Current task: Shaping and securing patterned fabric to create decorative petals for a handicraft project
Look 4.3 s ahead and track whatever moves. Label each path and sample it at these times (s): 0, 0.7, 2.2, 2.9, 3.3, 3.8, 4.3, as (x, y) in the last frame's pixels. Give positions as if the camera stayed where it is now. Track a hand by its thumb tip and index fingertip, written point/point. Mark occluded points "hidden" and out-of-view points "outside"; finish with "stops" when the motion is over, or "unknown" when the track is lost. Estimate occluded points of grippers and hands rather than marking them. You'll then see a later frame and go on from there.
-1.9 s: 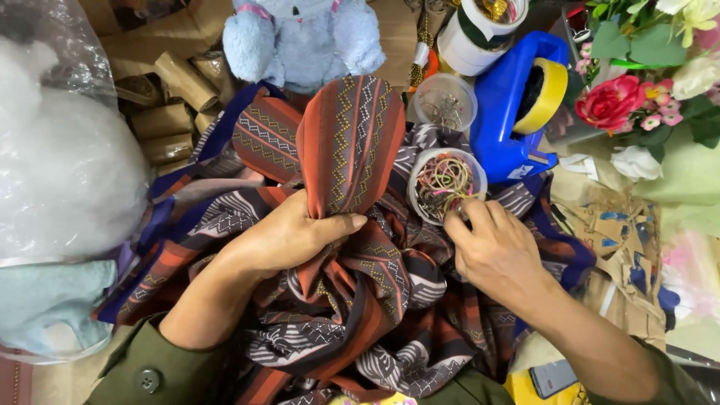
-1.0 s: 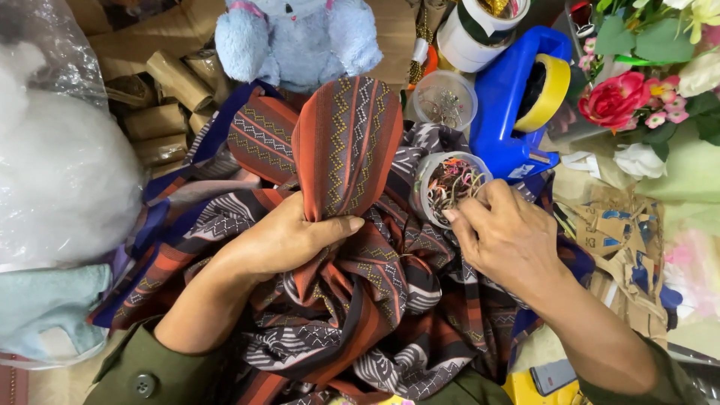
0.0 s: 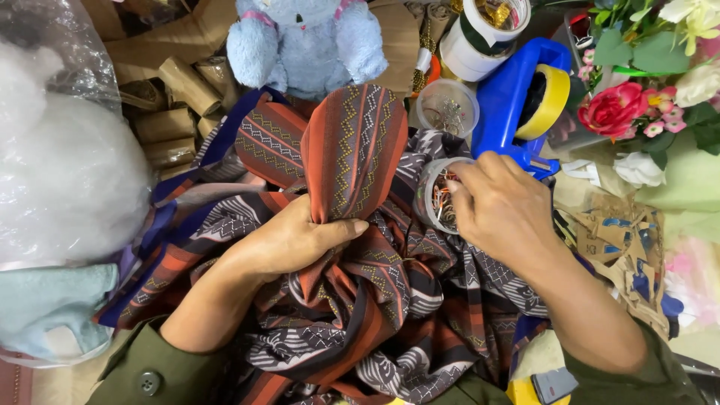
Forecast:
clear tub of rubber bands: (450, 195) (449, 190) (454, 194) (461, 195) (622, 216) (578, 174) (578, 178)
pink rubber band: hidden hidden (480, 186) (491, 207) (683, 230) (601, 184) (502, 189)
right hand: (456, 189)/(454, 172) (431, 200)/(429, 186) (480, 188)/(471, 186) (495, 211)/(491, 207) (684, 232)/(684, 228) (601, 187)/(603, 187) (505, 186)/(487, 180)

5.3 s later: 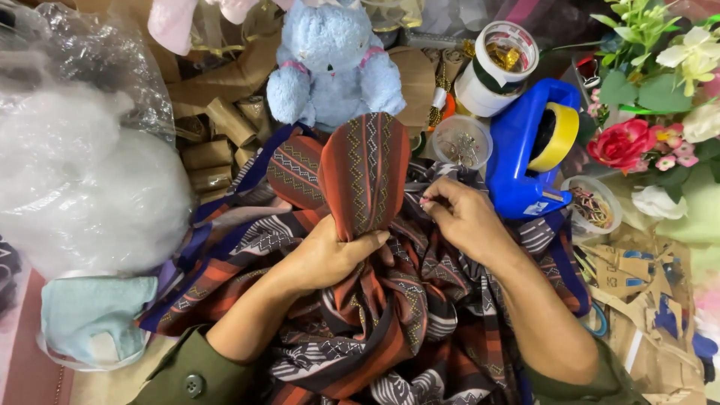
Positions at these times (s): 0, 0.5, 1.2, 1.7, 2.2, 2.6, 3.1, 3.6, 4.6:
pink rubber band: (426, 202) (424, 212) (426, 212) (423, 211) (425, 209) (425, 213) (416, 214) (412, 213) (420, 210)
left hand: (387, 240)/(394, 223) (387, 236)/(393, 220) (386, 232)/(391, 219) (386, 231)/(389, 218) (386, 224)/(387, 222) (384, 223)/(382, 225) (383, 223)/(381, 223) (383, 222)/(382, 223) (384, 220)/(386, 205)
right hand: (425, 205)/(423, 202) (440, 201)/(421, 195) (439, 219)/(436, 209) (431, 215)/(426, 207) (433, 216)/(429, 206) (436, 219)/(434, 212) (435, 224)/(421, 215) (422, 221)/(416, 209) (429, 207)/(427, 201)

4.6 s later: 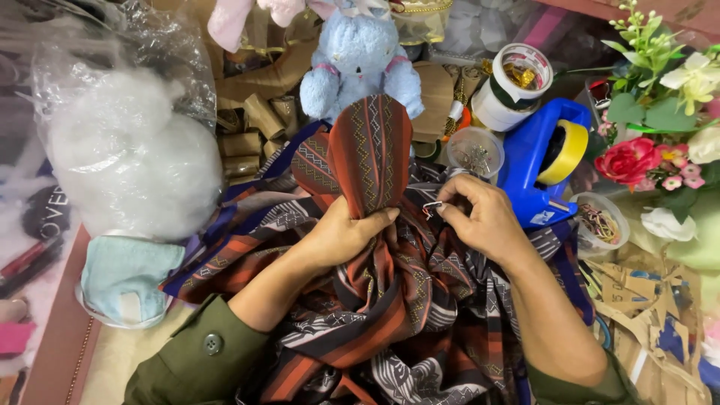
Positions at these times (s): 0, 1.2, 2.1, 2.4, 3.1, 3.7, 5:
red and black patterned fabric: (376, 247) (394, 248) (391, 249) (390, 249) (388, 247) (390, 249) (388, 277)
pink rubber band: (431, 208) (425, 211) (420, 214) (422, 215) (419, 211) (420, 214) (454, 188)
left hand: (397, 213)/(399, 200) (417, 214)/(416, 197) (413, 213)/(412, 194) (412, 212)/(411, 195) (408, 209)/(410, 195) (412, 219)/(416, 201) (417, 249)/(397, 248)
right hand: (439, 206)/(438, 200) (427, 211)/(427, 213) (427, 212)/(421, 214) (434, 215)/(432, 221) (446, 201)/(440, 195) (431, 206)/(426, 210) (453, 214)/(435, 147)

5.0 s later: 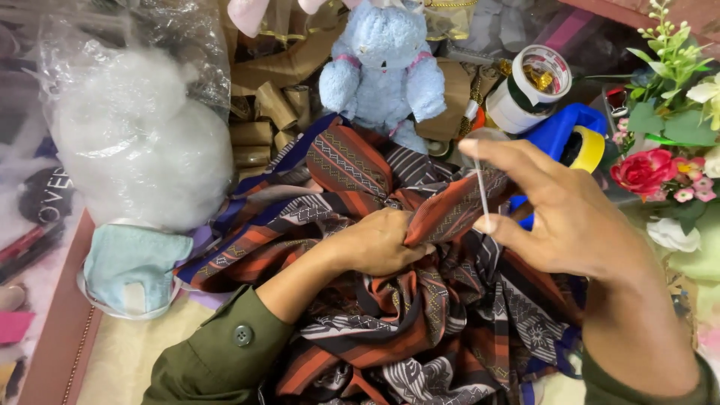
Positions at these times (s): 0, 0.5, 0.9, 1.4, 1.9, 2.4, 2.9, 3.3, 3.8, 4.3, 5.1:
red and black patterned fabric: (399, 276) (413, 276) (423, 269) (421, 265) (399, 261) (386, 258) (392, 258) (390, 256) (387, 252) (394, 246) (405, 256)
pink rubber band: (481, 191) (464, 201) (475, 210) (460, 208) (415, 183) (383, 224) (409, 224) (401, 217) (412, 220) (424, 222) (489, 211)
left hand: (431, 249)/(409, 247) (423, 246)/(412, 238) (413, 251)/(410, 239) (420, 246)/(414, 237) (414, 210)/(407, 225) (417, 213)/(410, 228) (415, 235)/(426, 213) (422, 236)/(427, 196) (404, 173)/(407, 195) (395, 158)/(417, 165) (426, 226)/(421, 210)
right hand: (479, 217)/(464, 148) (462, 230)/(463, 167) (498, 238)/(472, 188) (525, 202)/(466, 193) (432, 229)/(430, 205) (379, 274)/(379, 264) (434, 224)/(433, 218) (431, 207)/(425, 207) (389, 273)/(370, 241) (462, 235)/(471, 233) (533, 214)/(492, 183)

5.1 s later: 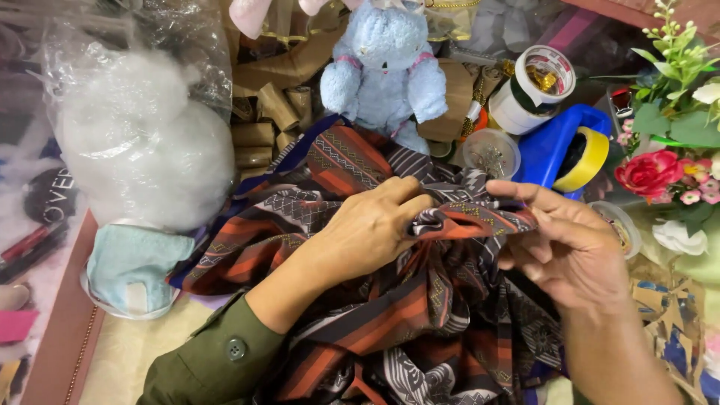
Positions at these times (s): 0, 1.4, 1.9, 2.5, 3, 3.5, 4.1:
pink rubber band: (491, 214) (416, 221) stops
left hand: (426, 229)/(421, 213) (402, 186)/(374, 204) (389, 197)/(405, 207) (373, 220)/(387, 192) (445, 240)/(434, 232) (424, 263)/(418, 222) (422, 260)/(411, 214)
right hand: (534, 217)/(494, 185) (462, 216)/(502, 141) (490, 151)/(494, 133) (533, 132)/(537, 120) (480, 164)/(484, 157) (486, 152)/(492, 148) (495, 142)/(503, 139)

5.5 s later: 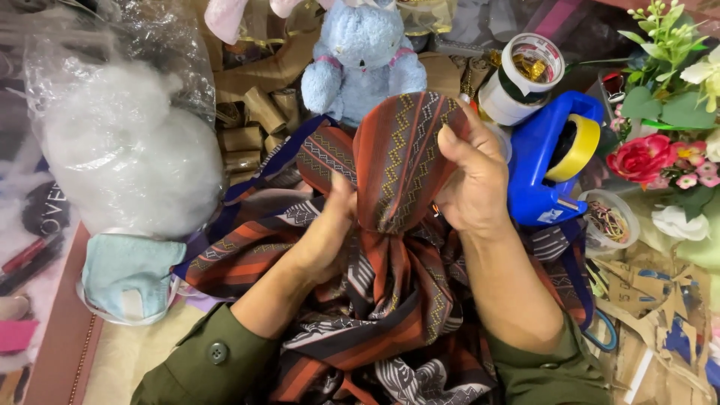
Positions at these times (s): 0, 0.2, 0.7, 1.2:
left hand: (349, 162)/(416, 183) (371, 172)/(396, 194) (372, 184)/(399, 190) (336, 164)/(392, 169)
right hand: (441, 134)/(436, 103) (442, 133)/(440, 99) (446, 139)/(443, 111) (446, 214)/(441, 186)

